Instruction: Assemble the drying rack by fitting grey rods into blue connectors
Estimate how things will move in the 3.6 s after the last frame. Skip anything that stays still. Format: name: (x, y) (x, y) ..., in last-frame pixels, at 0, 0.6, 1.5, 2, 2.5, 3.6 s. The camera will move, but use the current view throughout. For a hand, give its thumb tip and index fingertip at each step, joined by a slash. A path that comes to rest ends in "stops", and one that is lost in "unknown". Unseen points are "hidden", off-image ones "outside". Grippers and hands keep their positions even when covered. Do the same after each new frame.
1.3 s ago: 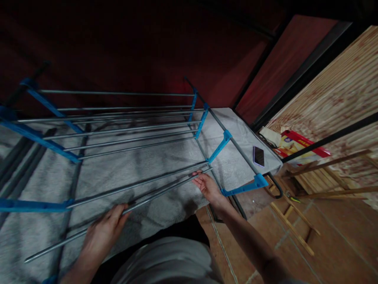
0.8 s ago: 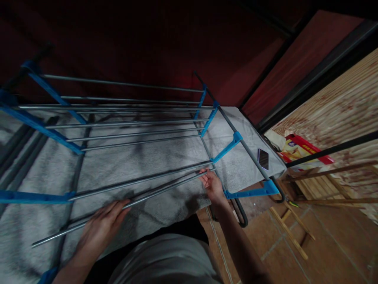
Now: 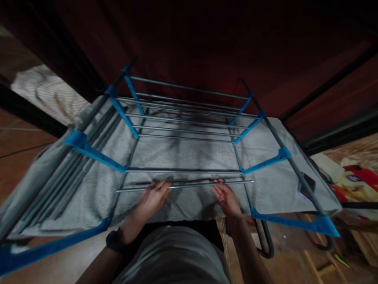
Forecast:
grey metal rod: (186, 185) (189, 183) (184, 179) (172, 181) (154, 172) (175, 184)
left hand: (169, 189)/(172, 187) (153, 187)/(158, 184) (138, 180)/(132, 175) (173, 184)/(173, 177) (176, 175)/(168, 152) (187, 183)/(196, 176)
right hand: (220, 184)/(221, 182) (216, 182)/(217, 182) (218, 178)/(218, 180) (215, 179)/(215, 180) (206, 176)/(196, 181) (216, 181)/(216, 176)

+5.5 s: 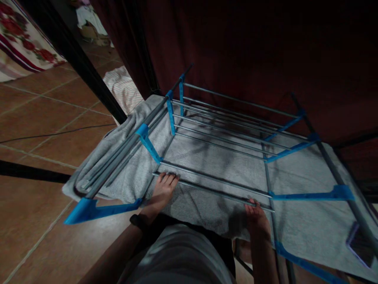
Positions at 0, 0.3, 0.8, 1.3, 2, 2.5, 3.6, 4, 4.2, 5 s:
grey metal rod: (207, 189) (204, 187) (208, 185) (203, 186) (205, 194) (216, 193) (213, 190) (212, 191) (210, 190) (208, 188)
left hand: (171, 185)/(179, 179) (172, 183)/(177, 176) (172, 182)/(173, 174) (168, 178)/(167, 175) unknown

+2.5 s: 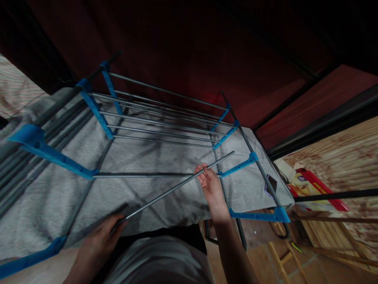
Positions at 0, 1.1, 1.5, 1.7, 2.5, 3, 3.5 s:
grey metal rod: (171, 190) (169, 188) (169, 190) (167, 189) (165, 189) (164, 186) (166, 185)
left hand: (124, 225)/(126, 219) (121, 219)/(121, 215) (115, 211)/(124, 204) (112, 210)/(122, 201) (113, 202)/(121, 189) (121, 195)/(120, 180) (128, 196)/(131, 186)
right hand: (204, 169)/(205, 167) (208, 168)/(210, 166) (207, 179)/(209, 177) (205, 181)/(207, 179) (205, 184)/(205, 183) (204, 184)/(203, 183) (209, 185)/(208, 182)

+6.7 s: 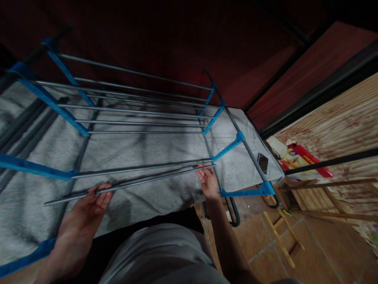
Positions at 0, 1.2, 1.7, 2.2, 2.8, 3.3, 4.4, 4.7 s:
grey metal rod: (151, 179) (155, 184) (154, 184) (157, 184) (154, 184) (148, 185) stops
left hand: (99, 194)/(97, 189) (130, 185)/(125, 195) (137, 189)/(132, 189) (129, 189)/(123, 193) (80, 197)/(73, 196) (69, 202)/(46, 202) (63, 201)/(47, 199) (68, 200)/(53, 202)
right hand: (204, 167)/(206, 166) (190, 178)/(192, 177) (188, 179)/(191, 180) (189, 178)/(191, 179) (193, 176)/(193, 176) (203, 174)/(205, 174) (210, 173)/(214, 172) (210, 172)/(211, 172)

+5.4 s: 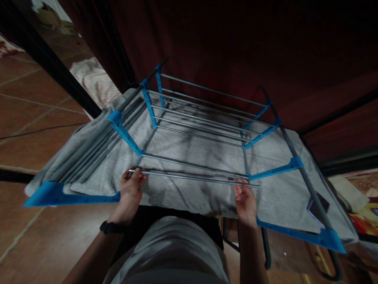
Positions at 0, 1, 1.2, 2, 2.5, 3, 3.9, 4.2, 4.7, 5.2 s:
left hand: (141, 168)/(135, 168) (151, 171)/(147, 171) (152, 170)/(147, 172) (158, 174)/(154, 173) (166, 179)/(168, 179) (175, 184)/(184, 178) (176, 185)/(187, 179) (177, 186)/(187, 178) (175, 183)/(184, 178) (173, 183)/(182, 178)
right hand: (243, 185)/(246, 184) (235, 187)/(237, 187) (233, 188)/(234, 187) (231, 188)/(232, 187) (232, 187)/(232, 188) (232, 185)/(231, 186) (229, 185)/(230, 187) (228, 186)/(230, 186) (228, 184)/(230, 187) (232, 183)/(233, 184)

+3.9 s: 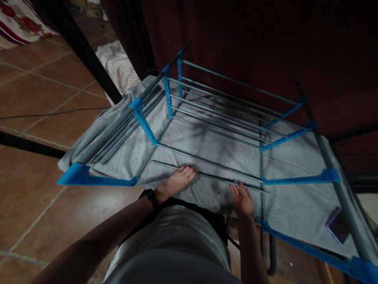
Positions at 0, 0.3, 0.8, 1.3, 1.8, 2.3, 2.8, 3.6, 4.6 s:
grey metal rod: (209, 177) (208, 176) (201, 174) stops
right hand: (241, 185)/(241, 187) (240, 186)/(241, 186) (239, 184)/(241, 187) (245, 184)/(244, 185) (258, 188)/(256, 188) (257, 188)/(255, 186) (258, 186)/(255, 187) (256, 184)/(253, 185) (256, 186)/(254, 188)

